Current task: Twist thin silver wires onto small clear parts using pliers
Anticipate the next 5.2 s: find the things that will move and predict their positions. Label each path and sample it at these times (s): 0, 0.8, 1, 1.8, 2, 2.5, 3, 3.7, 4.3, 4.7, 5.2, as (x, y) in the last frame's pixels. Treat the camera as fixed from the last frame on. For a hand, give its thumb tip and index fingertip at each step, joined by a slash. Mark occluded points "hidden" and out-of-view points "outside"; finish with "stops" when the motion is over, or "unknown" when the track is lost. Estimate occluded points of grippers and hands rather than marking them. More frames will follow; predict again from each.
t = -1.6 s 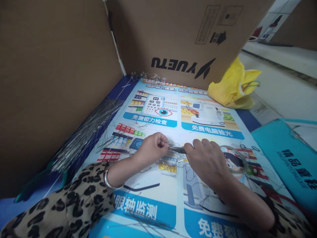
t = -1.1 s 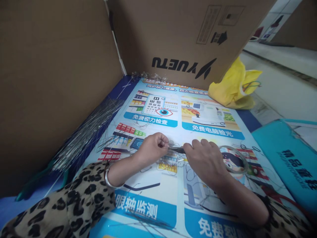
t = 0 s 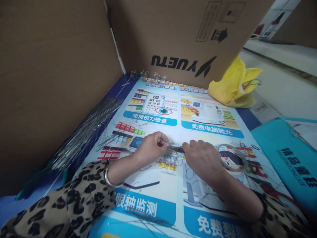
black-nosed pliers with yellow handles: (180, 149) (183, 149) (182, 149) (182, 149) (182, 149) (181, 149) (183, 149) (201, 159) (204, 169) (208, 165) (204, 163)
left hand: (167, 147)/(167, 144) (166, 150)/(168, 143) (166, 148)/(166, 142) (167, 145)/(166, 145) (170, 145)/(170, 145) (170, 144)/(171, 147) (169, 144)/(170, 147) (169, 144)/(169, 147) (167, 140)/(166, 143) (169, 142)/(168, 142) (166, 139)/(167, 134)
right hand: (190, 150)/(189, 152) (191, 148)/(191, 150) (191, 149)/(190, 151) (191, 148)/(190, 150) (191, 149)/(190, 150) (190, 149)/(189, 151) (191, 148)/(191, 150) (207, 158)/(210, 159) (212, 162)/(216, 171) (217, 160)/(220, 168) (214, 157)/(216, 166)

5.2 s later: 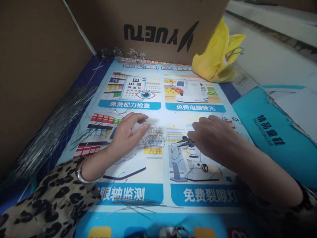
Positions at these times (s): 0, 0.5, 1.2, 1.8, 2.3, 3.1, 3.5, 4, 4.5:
black-nosed pliers with yellow handles: (188, 142) (186, 140) (197, 137) (205, 134) (212, 141) (192, 144) (189, 145) (192, 141) (175, 145)
thin silver wire piece: hidden hidden hidden hidden hidden hidden (173, 158) (171, 147) (161, 142)
left hand: (147, 124)/(148, 119) (139, 121)/(143, 117) (141, 124)/(144, 121) (143, 126)/(147, 123) (143, 128)/(149, 124) (161, 157)/(170, 152) (166, 167)/(172, 163) (168, 149)/(171, 151) (153, 136)/(156, 148)
right hand: (198, 135)/(200, 143) (198, 134)/(199, 141) (209, 131)/(209, 138) (216, 132)/(218, 136) (221, 137)/(222, 141) (203, 137)/(203, 146) (198, 137)/(199, 145) (194, 134)/(187, 133) (177, 137)/(168, 136)

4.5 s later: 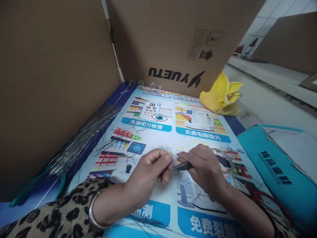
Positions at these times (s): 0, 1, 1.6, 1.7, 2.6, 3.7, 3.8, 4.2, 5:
black-nosed pliers with yellow handles: (185, 166) (197, 165) (180, 174) (180, 174) (179, 176) (180, 174) (179, 175) stops
left hand: (171, 154)/(171, 165) (170, 159)/(175, 158) (167, 158)/(171, 159) (167, 159)/(172, 160) (168, 158)/(171, 156) (169, 155)/(167, 152) (168, 155)/(167, 153) (168, 157)/(171, 156) (167, 158)/(168, 159)
right hand: (187, 159)/(179, 157) (183, 167)/(180, 176) (173, 179)/(176, 199) (172, 179)/(176, 199) (168, 183)/(171, 192) (171, 180)/(176, 193) (171, 180)/(176, 193) (170, 177)/(177, 194) (167, 180)/(177, 197)

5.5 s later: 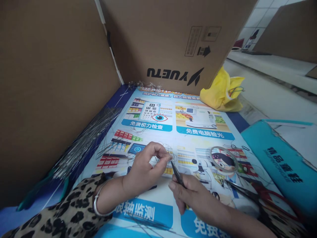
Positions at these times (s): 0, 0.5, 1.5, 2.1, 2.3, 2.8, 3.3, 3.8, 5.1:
black-nosed pliers with yellow handles: (178, 177) (178, 177) (179, 178) (180, 180) (180, 179) (180, 175) (180, 170) (180, 130) (179, 132)
thin silver wire piece: (171, 158) (172, 158) (170, 161) (170, 165) (170, 162) (172, 157) (173, 154) (175, 117) (173, 119)
left hand: (167, 157)/(165, 155) (167, 159)/(169, 157) (168, 158)/(166, 158) (172, 162)/(168, 158) (171, 156)/(166, 154) (168, 157)/(166, 155) (167, 156)/(168, 154) (171, 118)/(172, 116) (170, 122)/(173, 120)
right hand: (170, 181)/(182, 208) (170, 180)/(183, 210) (168, 183)/(172, 196) (168, 187)/(175, 197) (169, 185)/(179, 194) (171, 179)/(178, 190) (169, 174)/(177, 187) (173, 130)/(174, 141) (172, 133)/(173, 142)

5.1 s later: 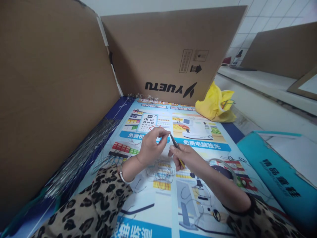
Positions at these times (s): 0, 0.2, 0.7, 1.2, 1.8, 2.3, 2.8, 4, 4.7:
black-nosed pliers with yellow handles: (176, 145) (176, 146) (175, 146) (176, 148) (177, 148) (179, 150) (182, 150) (177, 149) (176, 150)
thin silver wire piece: (170, 133) (170, 133) (170, 134) (170, 135) (169, 138) (167, 142) (170, 144) (170, 136) (170, 137)
left hand: (166, 136)/(169, 134) (166, 136)/(169, 134) (167, 136)/(170, 135) (167, 137)/(170, 136) (165, 136)/(167, 136) (165, 139)/(168, 140) (166, 141)/(171, 143) (166, 137)/(169, 136) (167, 136)/(165, 135)
right hand: (169, 146)/(170, 155) (170, 147)/(171, 157) (170, 148)/(171, 160) (168, 152)/(173, 159) (170, 153)/(170, 159) (176, 152)/(182, 159) (180, 152)/(185, 156) (170, 151)/(173, 162) (169, 152)/(173, 164)

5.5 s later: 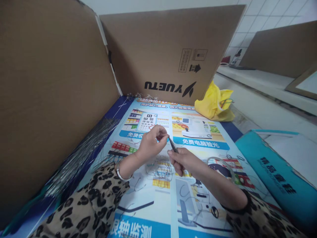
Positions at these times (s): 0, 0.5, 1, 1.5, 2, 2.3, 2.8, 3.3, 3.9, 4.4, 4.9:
black-nosed pliers with yellow handles: (174, 149) (175, 150) (176, 149) (176, 151) (177, 152) (177, 152) (177, 152) (177, 151) (183, 143) (177, 150) (173, 155)
thin silver wire piece: (168, 137) (167, 138) (167, 138) (168, 139) (170, 139) (171, 140) (170, 140) (170, 139) (171, 143) (170, 145) (171, 148)
left hand: (165, 137)/(165, 135) (167, 136)/(165, 133) (166, 136)/(165, 134) (167, 138)/(166, 136) (170, 136)/(168, 134) (171, 136)/(171, 140) (169, 133)/(170, 137) (168, 134)/(169, 137) (169, 139)/(169, 143) (171, 145)/(170, 148) (172, 146)/(168, 148)
right hand: (167, 151)/(172, 162) (167, 153)/(174, 162) (170, 151)/(176, 160) (169, 155)/(175, 166) (173, 159)/(176, 171) (174, 160)/(175, 172) (172, 158)/(175, 167) (170, 157)/(175, 163) (174, 147)/(177, 150) (173, 152)/(174, 154) (173, 157)/(172, 155)

